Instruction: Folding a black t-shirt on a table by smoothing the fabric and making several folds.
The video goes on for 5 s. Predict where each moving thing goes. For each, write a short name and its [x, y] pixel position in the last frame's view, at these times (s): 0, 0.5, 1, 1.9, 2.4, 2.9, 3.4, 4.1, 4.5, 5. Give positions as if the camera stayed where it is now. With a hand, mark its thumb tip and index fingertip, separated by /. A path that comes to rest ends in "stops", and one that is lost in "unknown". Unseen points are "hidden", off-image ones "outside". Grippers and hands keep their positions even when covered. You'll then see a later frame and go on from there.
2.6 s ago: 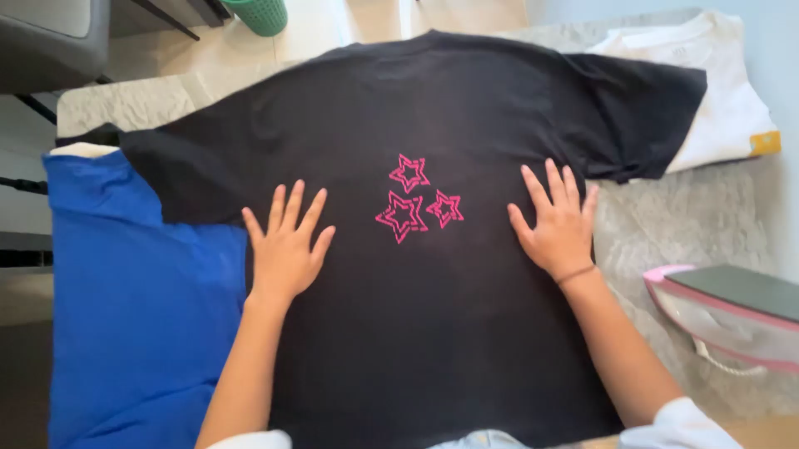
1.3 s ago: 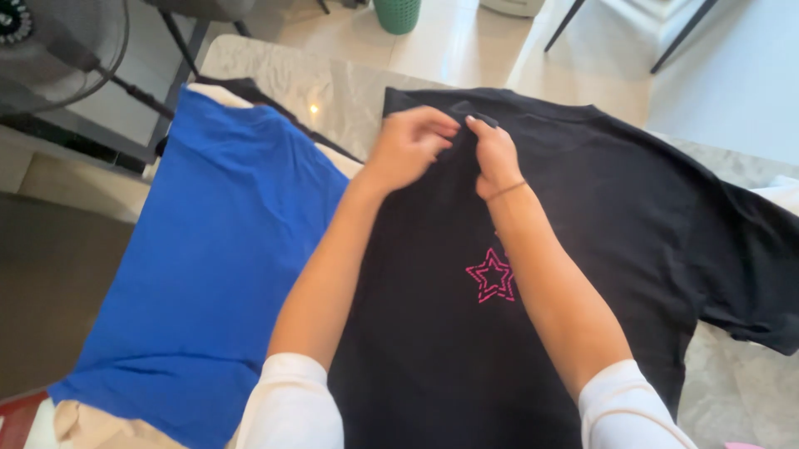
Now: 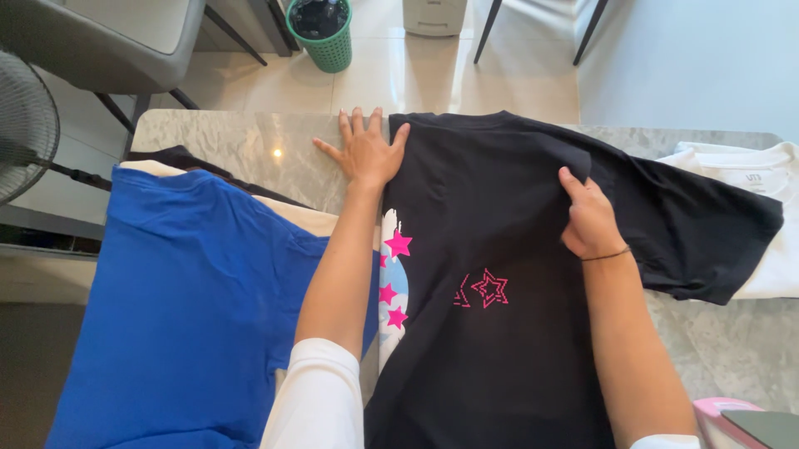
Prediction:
left hand: [406, 124]/[380, 112] [406, 118]/[381, 117] [408, 119]/[380, 118] [404, 117]/[381, 118] [401, 120]/[382, 116] [402, 123]/[382, 118] [401, 119]/[381, 117] [401, 118]/[381, 117] [354, 176]/[348, 150] outside/[347, 448]
right hand: [567, 168]/[557, 168] [551, 172]/[544, 167] [569, 228]/[622, 178] [492, 222]/[519, 188] [475, 194]/[491, 156] [412, 172]/[412, 140] [523, 189]/[548, 159] [512, 234]/[526, 193] [511, 233]/[526, 193] [518, 230]/[541, 197]

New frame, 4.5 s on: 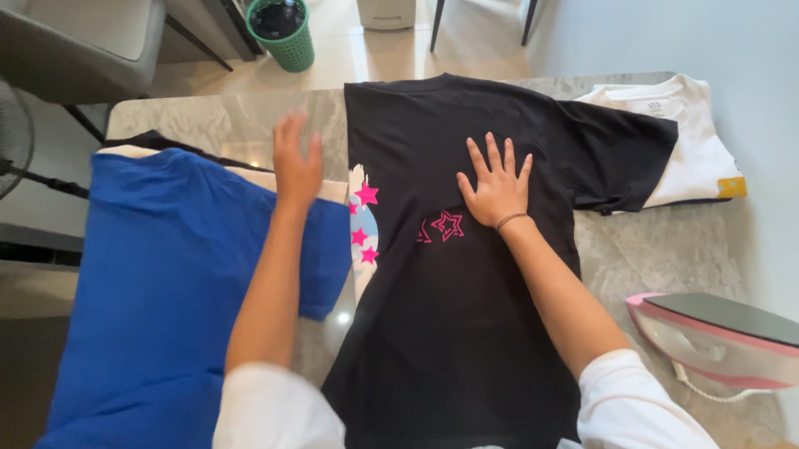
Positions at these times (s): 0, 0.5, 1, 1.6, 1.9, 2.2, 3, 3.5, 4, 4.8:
black t-shirt with pink stars: [452, 237] [457, 239] [466, 247] [471, 260] [467, 252] stops
left hand: [313, 136]/[305, 113] [347, 394]/[330, 373] [386, 429]/[383, 415] outside [397, 438]/[386, 406] [398, 435]/[380, 383] [401, 351]/[396, 319] [399, 337]/[375, 296] [412, 357]/[398, 311] [423, 280]/[422, 275]
right hand: [459, 176]/[469, 140] [466, 173]/[482, 142] [391, 346]/[396, 346] [454, 440]/[464, 436] [437, 401]/[443, 359] [435, 412]/[421, 366] [399, 317]/[384, 286] [394, 315]/[383, 273] [378, 246]/[384, 199] [397, 183]/[398, 145]

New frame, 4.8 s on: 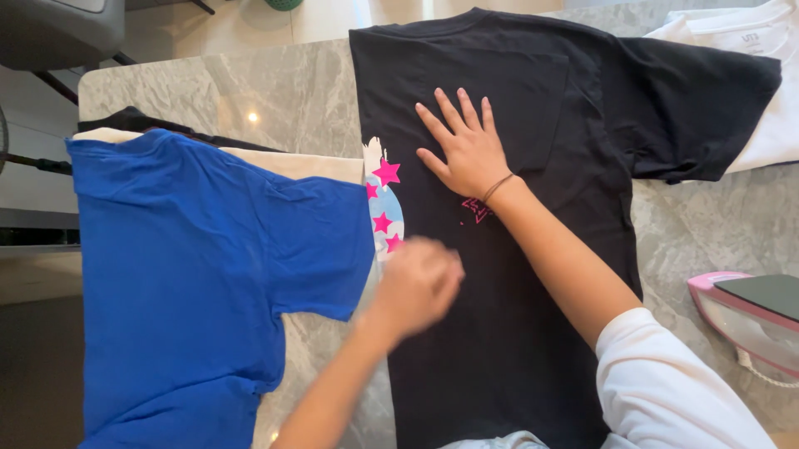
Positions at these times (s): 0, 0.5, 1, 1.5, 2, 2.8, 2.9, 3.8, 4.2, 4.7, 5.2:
black t-shirt with pink stars: [489, 227] [489, 227] [489, 227] [489, 227] [501, 218] [504, 218] [502, 218] [495, 224] [493, 218] stops
left hand: [457, 271]/[455, 264] [410, 103]/[389, 66] [385, 105]/[382, 65] [388, 104]/[364, 65] [367, 103]/[361, 68] [366, 99]/[362, 66] [367, 98]/[362, 65] [377, 102]/[361, 69] [385, 106]/[366, 71] [388, 78]/[373, 72] [369, 62]/[366, 64]
right hand: [419, 154]/[418, 108] [425, 152]/[421, 108] [511, 118]/[540, 73] [522, 119]/[555, 75] [535, 112]/[582, 66] [535, 67]/[555, 77] [511, 48]/[531, 51] [394, 147]/[398, 150] [410, 104]/[402, 90] [427, 101]/[422, 59] [440, 102]/[431, 81]

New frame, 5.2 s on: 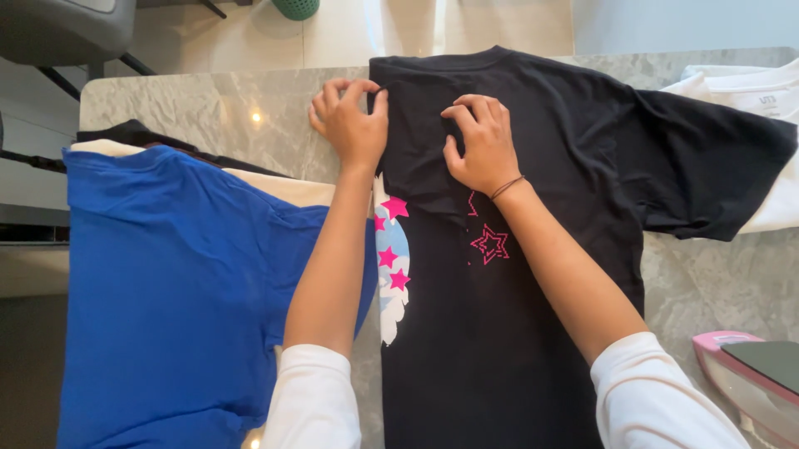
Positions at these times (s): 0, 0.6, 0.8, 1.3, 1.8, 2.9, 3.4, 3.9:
left hand: [381, 92]/[378, 94] [431, 192]/[399, 144] [420, 185]/[389, 143] [412, 186]/[385, 143] [410, 186]/[386, 143] [406, 183]/[387, 145] [419, 317]/[431, 287] outside/[414, 439]
right hand: [451, 139]/[444, 118] [441, 132]/[452, 87] [445, 129]/[455, 83] [413, 143]/[401, 101] [409, 172]/[398, 126] [418, 205]/[422, 159] [421, 348]/[419, 300] outside/[430, 438]

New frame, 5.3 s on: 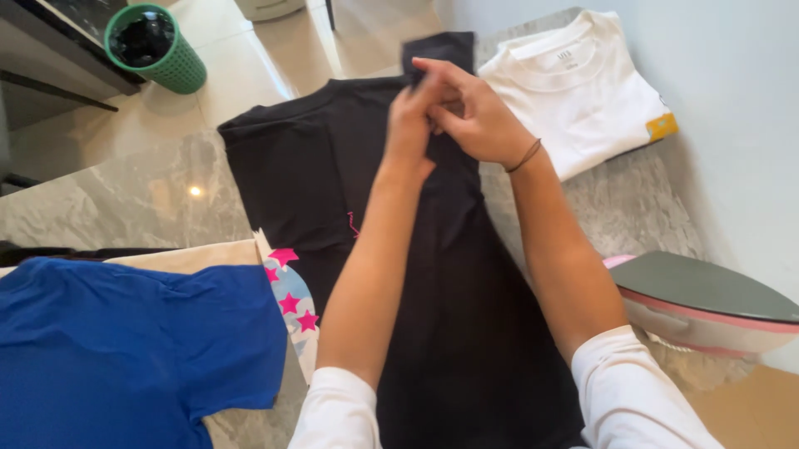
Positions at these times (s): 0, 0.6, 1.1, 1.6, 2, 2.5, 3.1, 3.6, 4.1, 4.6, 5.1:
black t-shirt with pink stars: [418, 249] [370, 263] [370, 260] [370, 258] [367, 257] [369, 255] [369, 255] [388, 281] [385, 325] [365, 262] [365, 262]
left hand: [438, 70]/[441, 91] [217, 152]/[242, 140] [198, 186]/[216, 177] [203, 190]/[224, 177] [200, 193]/[222, 182] [214, 202]/[152, 187] [324, 218]/[301, 181] [345, 266]/[327, 236] [385, 427]/[387, 403] outside/[378, 411] outside/[385, 433]
right hand: [428, 109]/[411, 64] [373, 100]/[391, 100] [364, 88]/[384, 91] [359, 77]/[373, 80] [366, 70]/[377, 64] [349, 110]/[350, 95] [338, 209]/[328, 165] [447, 291]/[466, 289] outside/[426, 415] outside/[431, 401] outside

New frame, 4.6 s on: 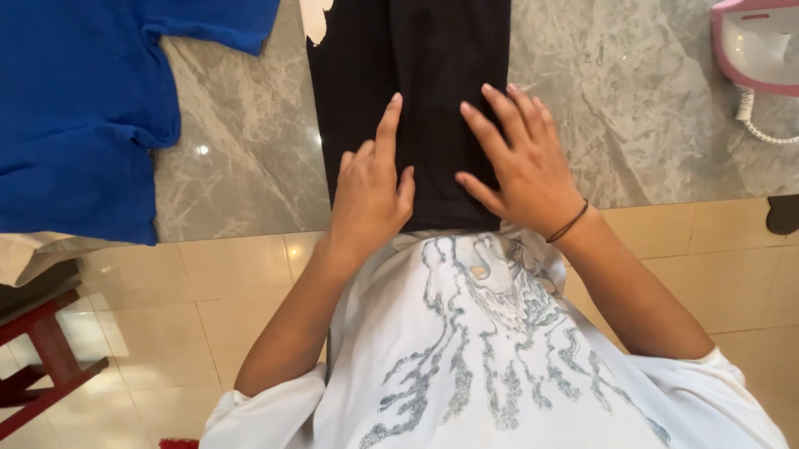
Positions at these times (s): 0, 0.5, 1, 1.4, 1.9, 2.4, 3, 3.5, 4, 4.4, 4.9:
black t-shirt with pink stars: [412, 75] [412, 75] [412, 75] [412, 75] [412, 75] [412, 75] outside outside outside outside outside
left hand: [408, 169]/[396, 99] [407, 205]/[393, 140] [446, 176]/[434, 107] [484, 122]/[487, 51] [504, 76]/[511, 13] outside outside outside outside outside outside
right hand: [457, 173]/[464, 107] [453, 220]/[433, 171] [434, 74]/outside outside outside outside outside outside outside outside outside

